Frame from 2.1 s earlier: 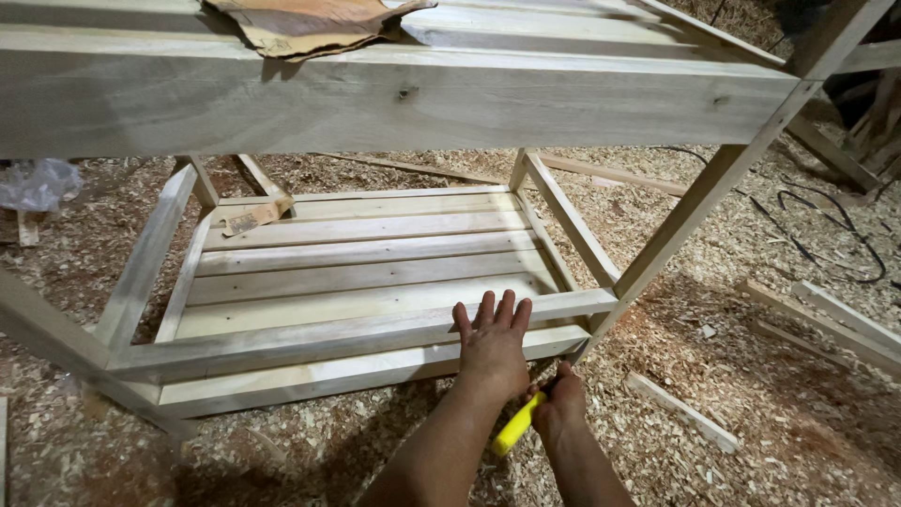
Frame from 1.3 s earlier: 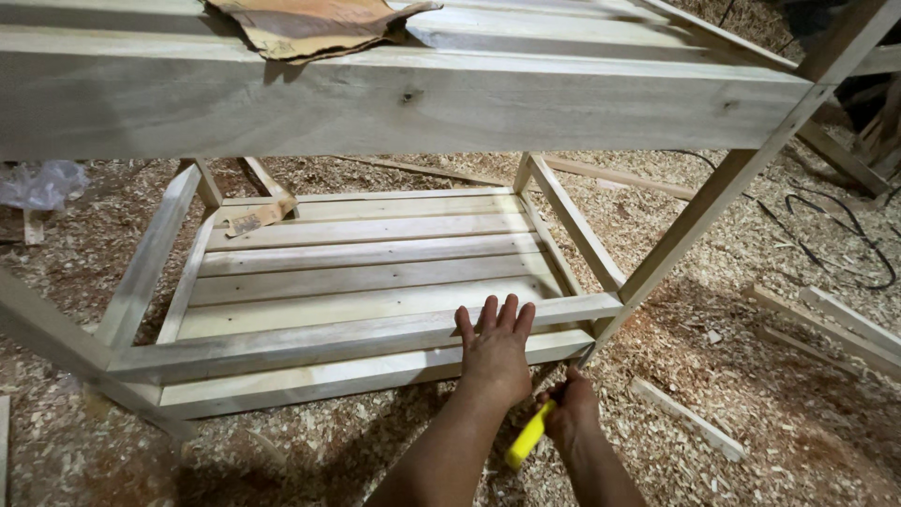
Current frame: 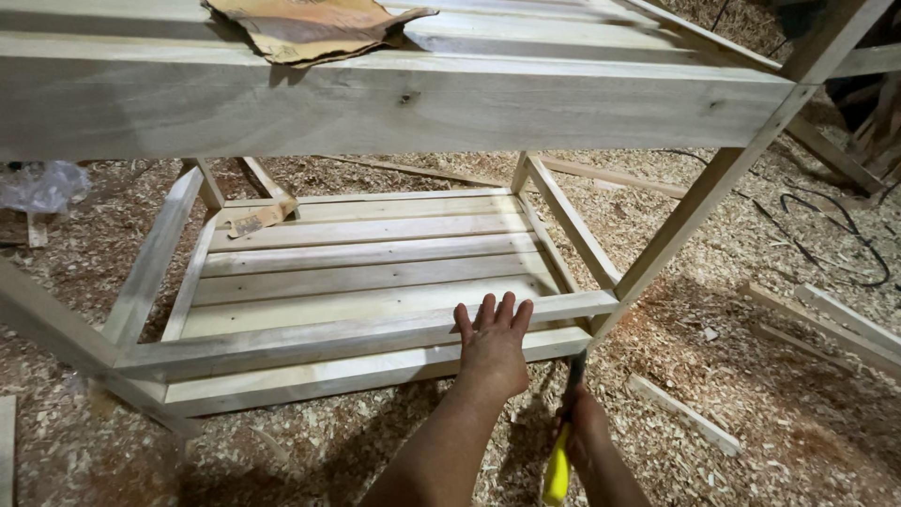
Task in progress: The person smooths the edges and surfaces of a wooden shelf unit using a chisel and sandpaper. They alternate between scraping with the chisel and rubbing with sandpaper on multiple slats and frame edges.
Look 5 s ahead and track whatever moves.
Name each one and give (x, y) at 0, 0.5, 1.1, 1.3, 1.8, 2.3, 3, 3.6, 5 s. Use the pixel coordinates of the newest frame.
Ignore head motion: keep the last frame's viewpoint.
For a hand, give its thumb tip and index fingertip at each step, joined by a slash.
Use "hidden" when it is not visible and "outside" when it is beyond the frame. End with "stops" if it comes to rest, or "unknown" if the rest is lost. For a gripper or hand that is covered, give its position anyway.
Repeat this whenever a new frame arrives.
yellow-handled chisel: (567, 422) (589, 425) (596, 429) (599, 428) (602, 423) (605, 426) (594, 424) (593, 427) (515, 413)
left hand: (495, 375)/(527, 298) (503, 376)/(529, 300) (497, 379)/(526, 300) (502, 377)/(527, 299) (504, 378)/(527, 300) (507, 378)/(528, 299) (505, 379)/(528, 298) (508, 368)/(525, 299) (552, 376)/(561, 301)
right hand: (576, 386)/(566, 394) (591, 388)/(579, 395) (596, 386)/(584, 398) (599, 384)/(588, 396) (600, 384)/(592, 394) (613, 376)/(596, 391) (595, 384)/(586, 391) (595, 386)/(586, 398) (546, 371)/(562, 371)

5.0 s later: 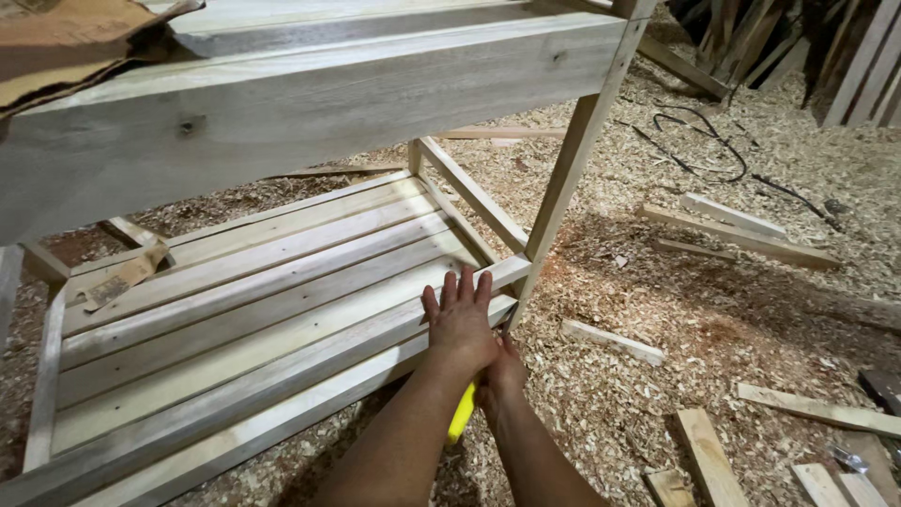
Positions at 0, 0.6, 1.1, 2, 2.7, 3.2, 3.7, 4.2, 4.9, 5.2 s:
yellow-handled chisel: (472, 387) (490, 381) (508, 378) (502, 382) (509, 383) (506, 381) (500, 380) (482, 396) (508, 379) (514, 385)
right hand: (490, 339)/(505, 333) (506, 331)/(494, 326) (513, 339)/(510, 331) (511, 345)/(502, 338) (516, 343)/(504, 341) (514, 344)/(506, 344) (512, 338)/(510, 327) (507, 339)/(507, 328) (518, 341)/(511, 346) (524, 345)/(514, 354)

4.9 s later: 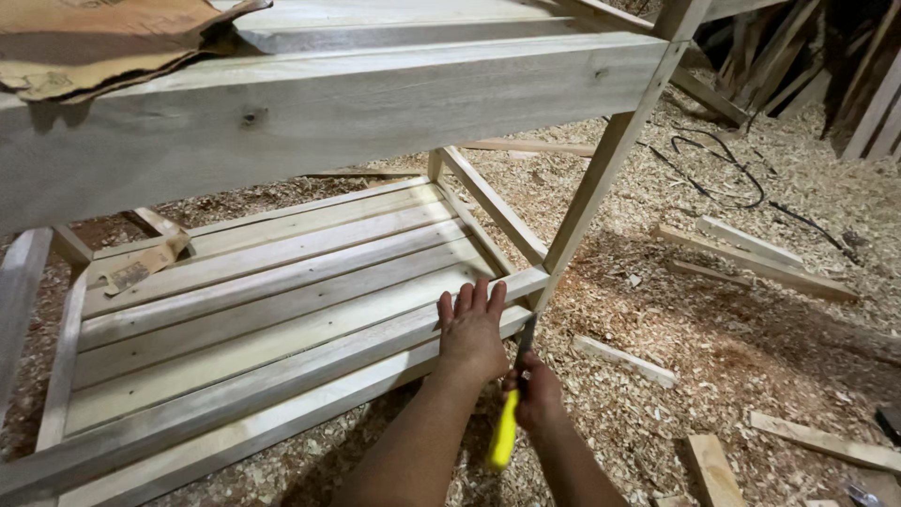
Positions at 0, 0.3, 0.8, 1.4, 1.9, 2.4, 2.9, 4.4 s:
yellow-handled chisel: (514, 392) (520, 398) (528, 391) (560, 348) (527, 220) (525, 125) (475, 73) (444, 27)
tan-backed sandpaper sheet: (107, 39) (107, 39) (107, 39) (107, 39) (107, 39) (107, 39) (143, 38) (514, 241)
left hand: (495, 358)/(498, 278) (495, 356)/(497, 280) (495, 361)/(499, 281) (470, 356)/(472, 291) (427, 258)/(433, 246) (286, 118)/(225, 64) (283, 100)/(240, 119) (339, 244)/(293, 196)
right hand: (526, 354)/(519, 358) (531, 359)/(521, 367) (536, 354)/(527, 363) (560, 310)/(558, 296) (498, 209)/(518, 165) (458, 128)/(453, 100) (402, 71)/(395, 42) (504, 274)/(507, 244)

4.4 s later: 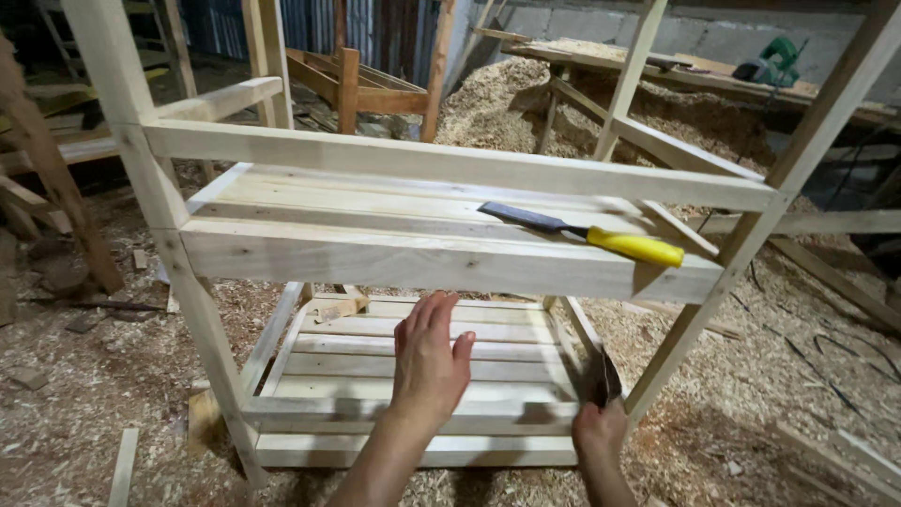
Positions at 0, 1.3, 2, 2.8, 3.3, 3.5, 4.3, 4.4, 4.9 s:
tan-backed sandpaper sheet: (605, 380) (581, 405) (563, 401) (473, 408) (379, 400) (353, 395) (317, 397) (355, 399) (502, 407)
left hand: (470, 335)/(452, 295) (473, 433)/(448, 375) (448, 424)/(411, 374) (374, 450)/(342, 413) (361, 432)/(337, 408) (372, 433)/(343, 400) (365, 423)/(332, 384) (364, 434)/(344, 407) (380, 448)/(356, 428)
right hand: (592, 410)/(601, 385) (569, 438)/(550, 399) (548, 428)/(540, 397) (471, 456)/(458, 406) (374, 445)/(368, 414) (334, 447)/(335, 411) (318, 456)/(308, 417) (360, 453)/(348, 417) (507, 454)/(490, 404)

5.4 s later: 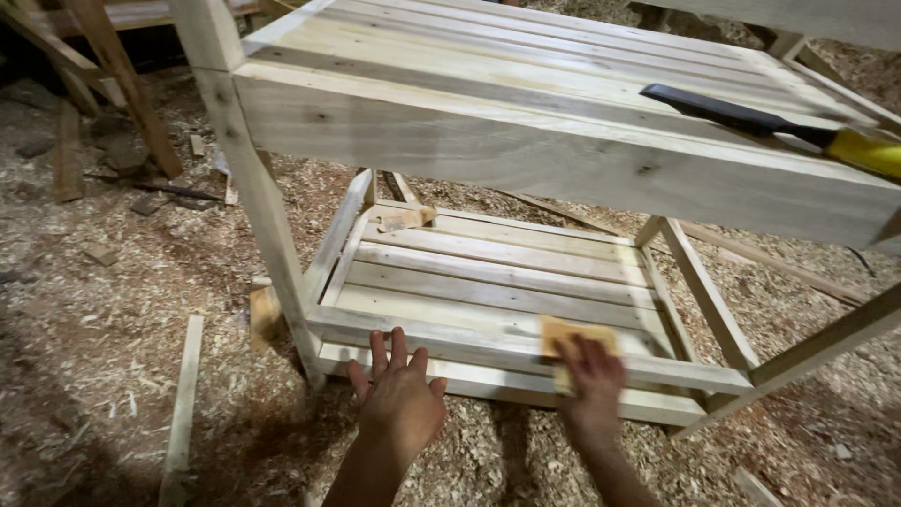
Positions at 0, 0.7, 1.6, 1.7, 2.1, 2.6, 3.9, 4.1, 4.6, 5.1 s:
tan-backed sandpaper sheet: (579, 349) (633, 352) (666, 359) (667, 364) (668, 456) (656, 428) (629, 441) (629, 439) (632, 444) (637, 443)
left hand: (439, 380)/(417, 351) (444, 385)/(424, 353) (664, 409)/(654, 354) (659, 421)/(657, 352) (635, 430)/(678, 366) (674, 432)/(682, 374) (602, 412)/(656, 363) (601, 418)/(652, 364) (602, 423)/(653, 366) (604, 425)/(657, 367)
right hand: (568, 389)/(553, 344) (618, 389)/(603, 355) (634, 388)/(651, 362) (628, 405)/(648, 381) (658, 482)/(673, 469) (675, 426)/(646, 408) (648, 423)/(652, 423) (650, 426)/(658, 430) (652, 427)/(662, 431) (661, 423)/(666, 422)

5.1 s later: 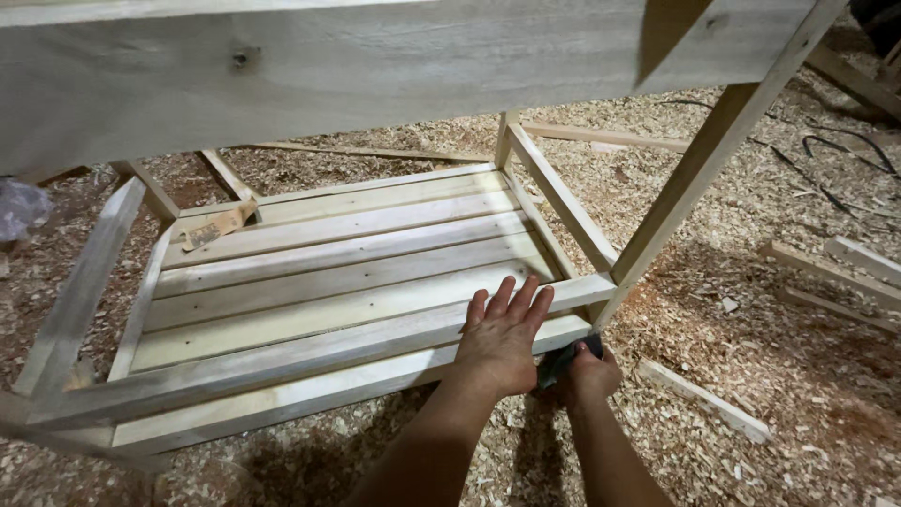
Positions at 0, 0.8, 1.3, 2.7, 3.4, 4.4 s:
left hand: (512, 368)/(546, 289) (531, 375)/(546, 290) stops

